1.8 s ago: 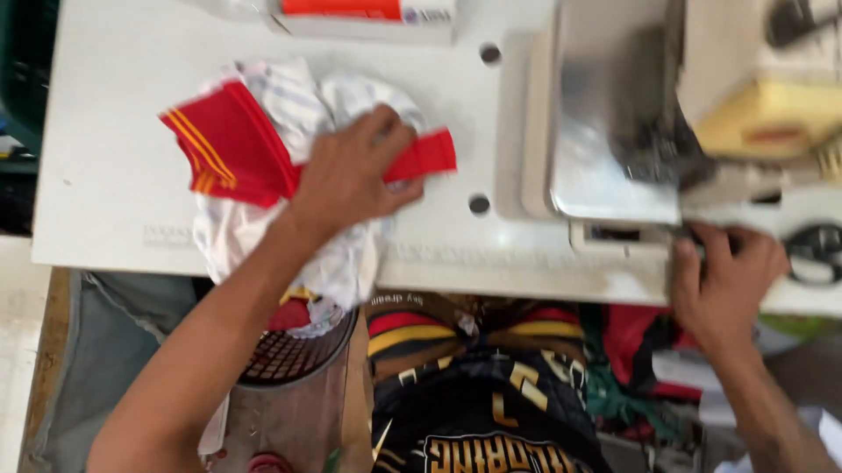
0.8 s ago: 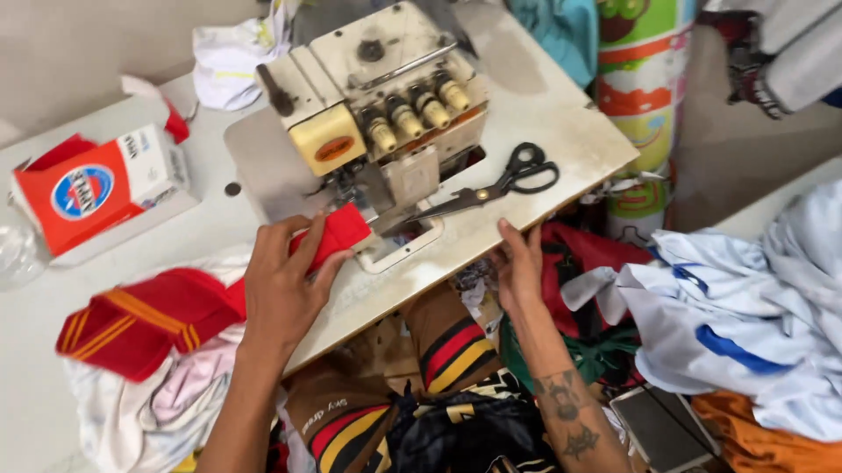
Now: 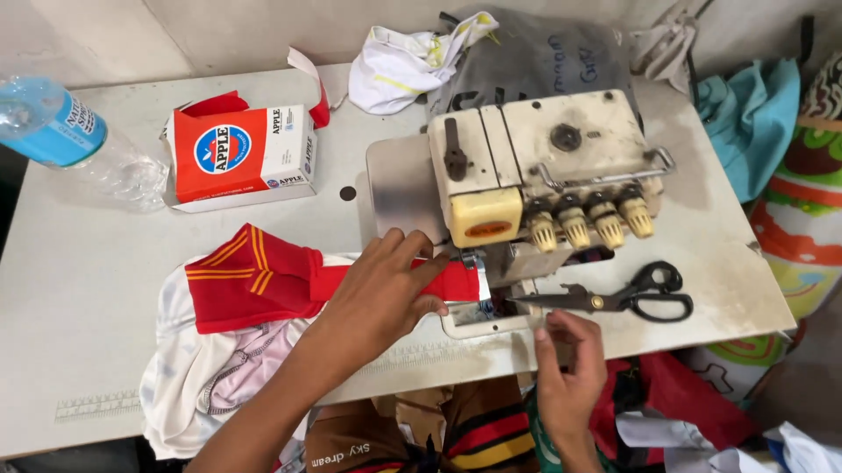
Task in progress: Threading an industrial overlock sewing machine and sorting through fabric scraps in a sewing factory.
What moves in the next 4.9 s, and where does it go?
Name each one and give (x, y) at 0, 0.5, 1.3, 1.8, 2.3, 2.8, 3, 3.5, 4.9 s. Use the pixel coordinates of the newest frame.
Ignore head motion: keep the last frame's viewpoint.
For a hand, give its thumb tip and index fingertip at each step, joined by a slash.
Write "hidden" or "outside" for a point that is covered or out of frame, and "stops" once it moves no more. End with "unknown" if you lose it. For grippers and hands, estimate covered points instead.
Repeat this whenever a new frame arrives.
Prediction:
white garment with red collar: (257, 322) (262, 306) (257, 302) (251, 305) (248, 317) (245, 319) (247, 318) (235, 336) (239, 355)
black tailor scissors: (618, 301) (618, 301) (618, 301) (618, 301) (618, 301) (618, 301) (618, 297) (570, 393) (497, 352)
left hand: (445, 311)/(451, 259) (441, 297)/(454, 262) (444, 284)/(446, 258) (435, 285)/(447, 257) (435, 264)/(433, 262) (415, 247)/(418, 256) (438, 232)/(422, 231) (403, 246)/(412, 208) (427, 331)/(396, 295)
right hand: (544, 331)/(554, 313) (473, 317)/(470, 290) (475, 303)/(466, 278) (475, 298)/(465, 274) (521, 320)/(525, 293) (546, 324)/(558, 287) (556, 312)/(554, 286) (548, 379)/(512, 361) (471, 311)/(466, 327)

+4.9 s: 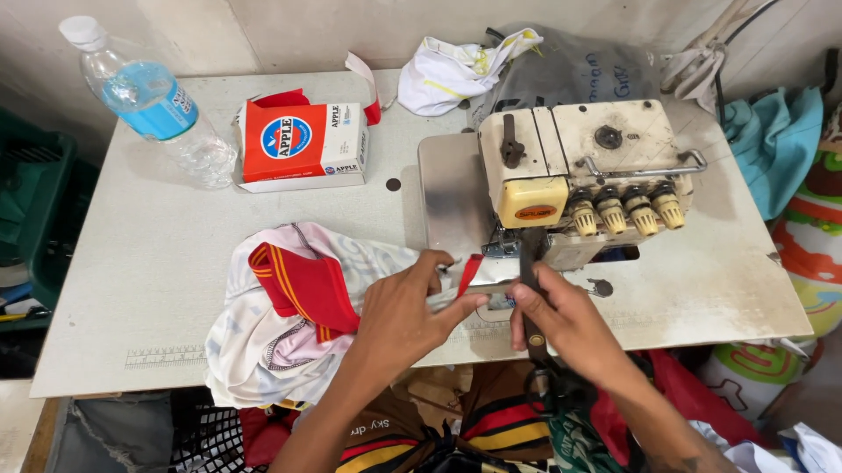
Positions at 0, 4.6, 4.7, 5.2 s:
red and yellow fabric piece: hidden (282, 423) (283, 423) outside
left hand: (478, 298)/(448, 269) (262, 419)/(260, 430) (259, 419)/(262, 425) outside
right hand: (515, 287)/(508, 302) (352, 421)/(347, 419) (342, 422)/(337, 419) outside/(164, 450)

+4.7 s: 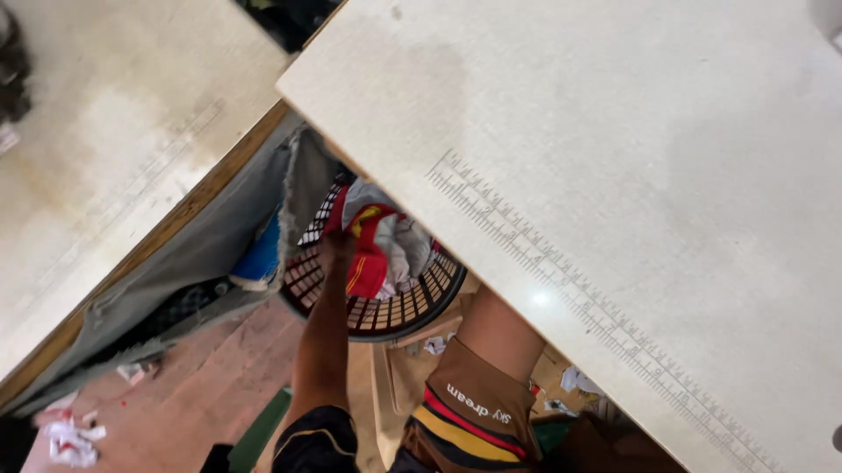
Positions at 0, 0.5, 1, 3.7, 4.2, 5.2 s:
red and yellow fabric piece: (364, 252) (357, 438) outside hidden hidden hidden
left hand: (350, 231)/(345, 234) (353, 411)/(355, 436) outside outside unknown
right hand: (528, 450)/(522, 439) (357, 450)/(354, 349) outside unknown

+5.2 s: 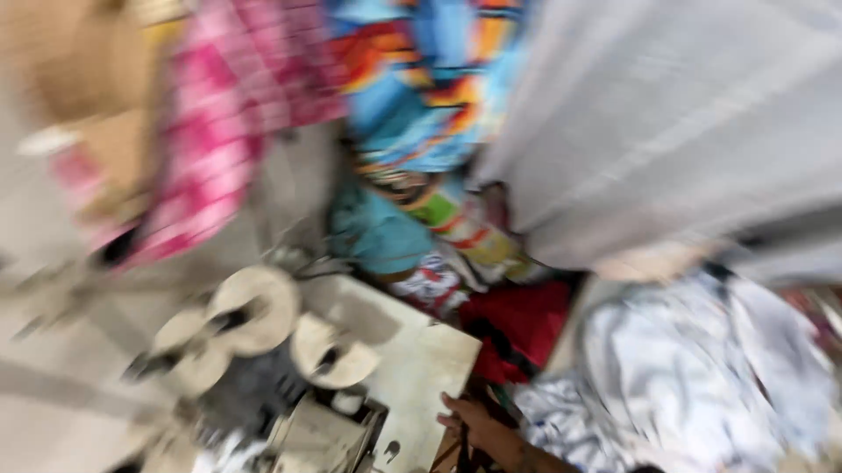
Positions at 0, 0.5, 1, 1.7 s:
right hand: (440, 391)/(442, 397) (436, 394)/(440, 411) (484, 336)/(466, 361) (358, 410)/(376, 396)

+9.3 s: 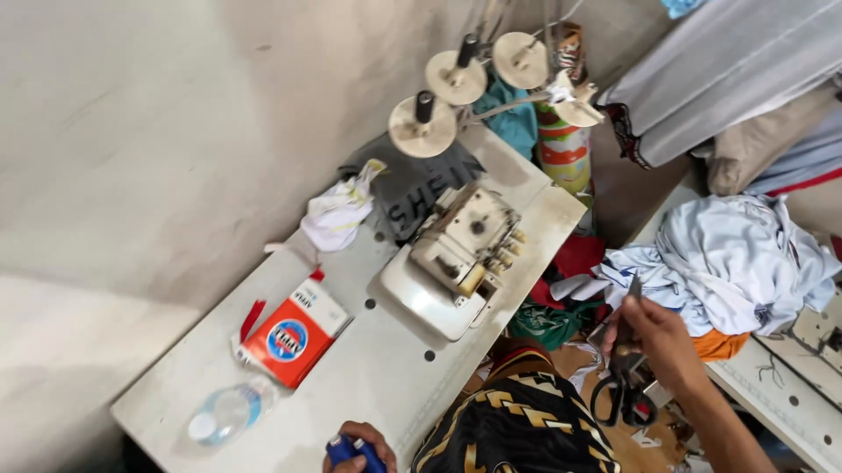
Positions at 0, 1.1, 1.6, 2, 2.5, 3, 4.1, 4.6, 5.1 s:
black tailor scissors: (625, 361) (736, 31) outside outside (588, 0) hidden (461, 181) (535, 215) (541, 208)
blue thread spool: (342, 453) (626, 177) (619, 72) (598, 85) stops
blue thread spool: (368, 457) (674, 55) outside (630, 1) (535, 26) (529, 40) stops
blue thread spool: hidden (674, 183) (678, 187) (681, 190) (686, 194) (629, 212) hidden hidden hidden
black thread spool: (425, 106) (425, 106) (425, 106) (425, 106) (425, 106) (425, 106) (425, 106) (410, 78) (445, 15)
black thread spool: (467, 50) (467, 50) (467, 50) (467, 50) (467, 50) (467, 50) (467, 50) (467, 50) (457, 16)
left hand: (366, 456)/(373, 440) (686, 139)/(663, 151) (675, 34)/(654, 33) (709, 75)/(675, 56) (614, 159)/(655, 149) (593, 182)/(620, 183) (377, 235)/(371, 231) (433, 69)/(428, 63) (476, 10)/(466, 11)
right hand: (626, 300)/(610, 323) (714, 26)/(716, 23) outside outside (565, 18)/outside (673, 59)/(659, 84) (419, 92)/(422, 129) (531, 184)/(512, 209) (526, 202)/(530, 213)

